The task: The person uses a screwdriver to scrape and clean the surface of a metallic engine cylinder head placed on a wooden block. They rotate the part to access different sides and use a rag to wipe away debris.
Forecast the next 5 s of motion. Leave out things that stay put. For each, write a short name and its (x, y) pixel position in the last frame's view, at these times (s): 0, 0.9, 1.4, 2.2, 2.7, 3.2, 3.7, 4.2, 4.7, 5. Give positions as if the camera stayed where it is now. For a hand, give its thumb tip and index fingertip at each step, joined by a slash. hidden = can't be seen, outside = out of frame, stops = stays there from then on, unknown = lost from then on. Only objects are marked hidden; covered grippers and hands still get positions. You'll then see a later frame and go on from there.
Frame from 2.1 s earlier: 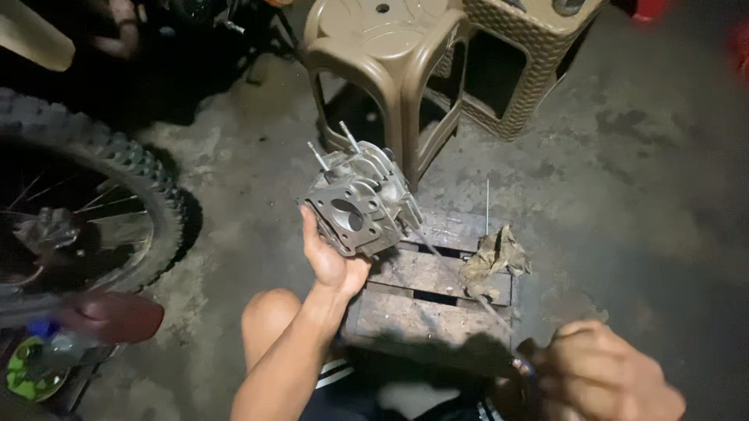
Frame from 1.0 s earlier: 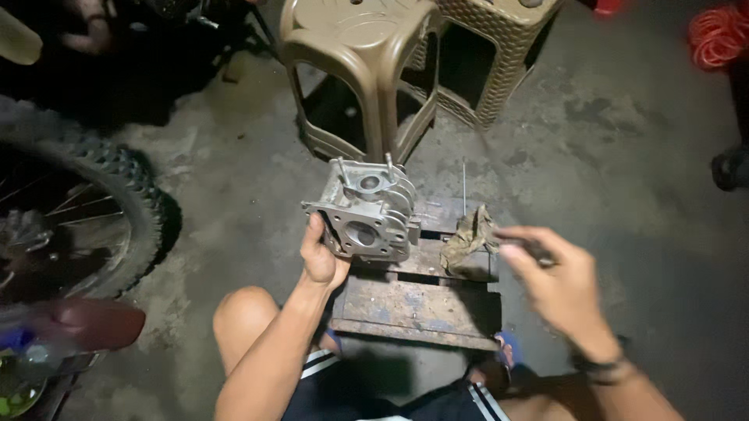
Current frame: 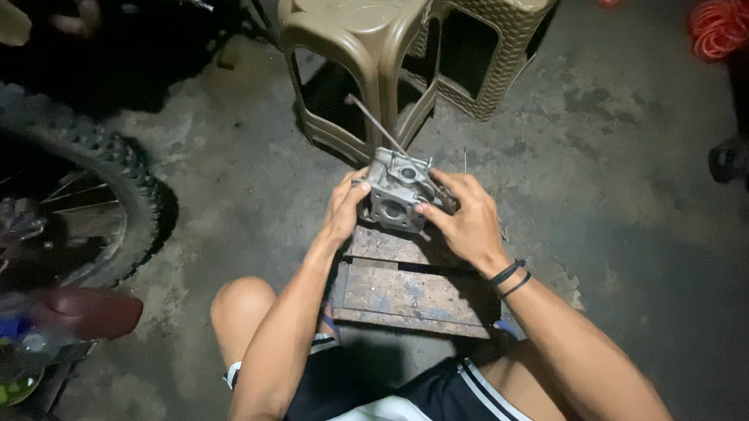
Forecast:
metal engine cylinder head: (398, 193) (395, 184) (395, 179) (392, 177) (387, 172) (380, 174) (406, 175) (408, 166) (398, 163) (398, 163)
yellow-handled screwdriver: (405, 157) (466, 224) (447, 241) stops
thin metal scraping tool: (466, 164) (466, 164) (466, 164) (447, 164) (495, 109) (450, 173) (456, 191) (444, 172) (496, 185) (497, 198)
left hand: (369, 186)/(378, 170) (404, 204)/(385, 154) (414, 210)/(395, 159) (413, 206)/(394, 161) (404, 201)/(380, 151) (415, 205)/(394, 155) (431, 210)/(398, 160) (435, 204)/(398, 158) (437, 198)/(388, 142) (475, 258)/(471, 230)
right hand: (422, 211)/(434, 173) (470, 252)/(475, 247) (462, 216)/(468, 217) (451, 180)/(459, 183) (510, 132)/(511, 120) (470, 191)/(462, 159) (459, 222)/(445, 194) (450, 209)/(437, 188) (498, 209)/(511, 224) (488, 225)/(499, 221)

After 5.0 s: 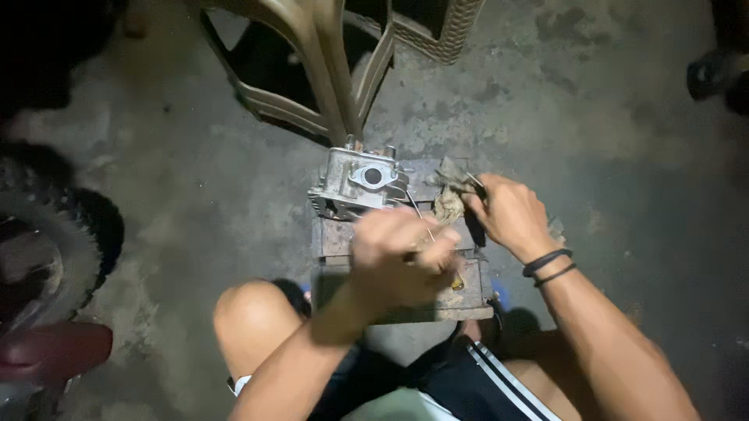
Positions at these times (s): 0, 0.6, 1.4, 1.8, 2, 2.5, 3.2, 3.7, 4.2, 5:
thin metal scraping tool: (482, 187) (529, 173) (523, 233) (531, 233) (519, 220) (498, 221) (481, 205) (458, 215) (478, 204) (439, 201)
dirty brown rag: (452, 193) (459, 201) (452, 229) (418, 224) (426, 220) (425, 221) (410, 211) (400, 213) (439, 223) (439, 178)
left hand: (463, 255)/(455, 229) (454, 197)/(451, 171) (465, 207)/(453, 215) (405, 173)/(401, 185) (433, 203)/(425, 207) (434, 207)/(416, 211) (411, 200)/(407, 193) (409, 192)/(407, 188) (429, 214)/(436, 196) (376, 167)/(348, 137)
right hand: (471, 199)/(482, 192) (541, 173)/(512, 161) (477, 218)/(469, 221) (485, 213)/(485, 217) (488, 198)/(484, 194) (456, 217)/(446, 216) (468, 201)/(458, 202) (447, 209)/(436, 211) (457, 202)/(453, 195) (423, 200)/(414, 188)

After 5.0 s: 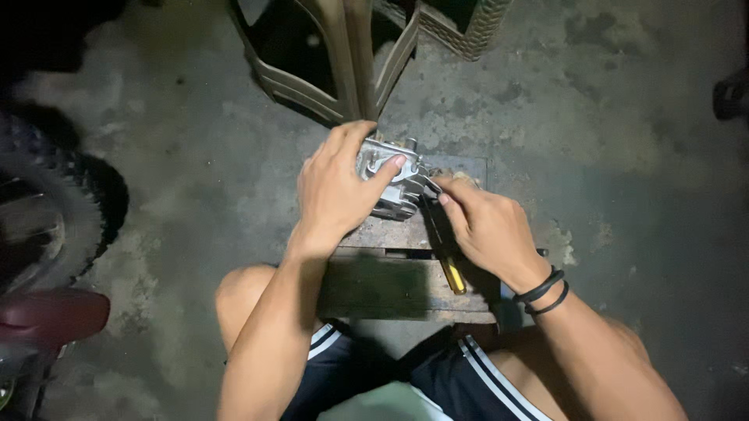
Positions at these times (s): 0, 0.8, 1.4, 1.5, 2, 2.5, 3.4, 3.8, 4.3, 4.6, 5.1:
thin metal scraping tool: (462, 202) (467, 204) (465, 201) (465, 201) (465, 202) (451, 195) (446, 189) (461, 199) (440, 188) stops
right hand: (445, 200)/(436, 186) (449, 197)/(430, 174) (447, 197)/(431, 175) (447, 194)/(430, 172) (447, 196)/(430, 175) (449, 195)/(430, 173) (446, 191)/(428, 172) (446, 192)/(431, 173) (445, 197)/(427, 171) stops

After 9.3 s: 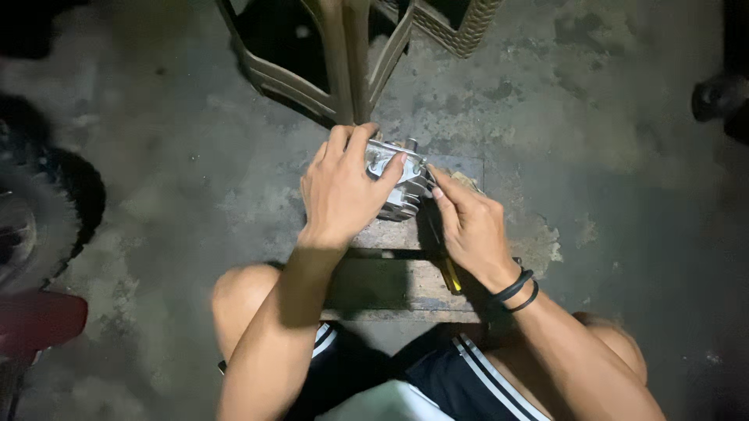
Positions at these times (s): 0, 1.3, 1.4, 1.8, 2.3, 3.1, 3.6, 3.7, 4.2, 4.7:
thin metal scraping tool: (438, 189) (437, 191) (438, 191) (438, 191) (442, 192) (483, 216) stops
right hand: (441, 191)/(428, 167) (445, 201)/(430, 176) (438, 194)/(424, 172) (445, 196)/(432, 178) (443, 197)/(430, 176) (455, 205)/(440, 197) (456, 204)/(453, 202) (457, 203)/(455, 201) (448, 207)/(448, 209) (453, 202)/(450, 197)

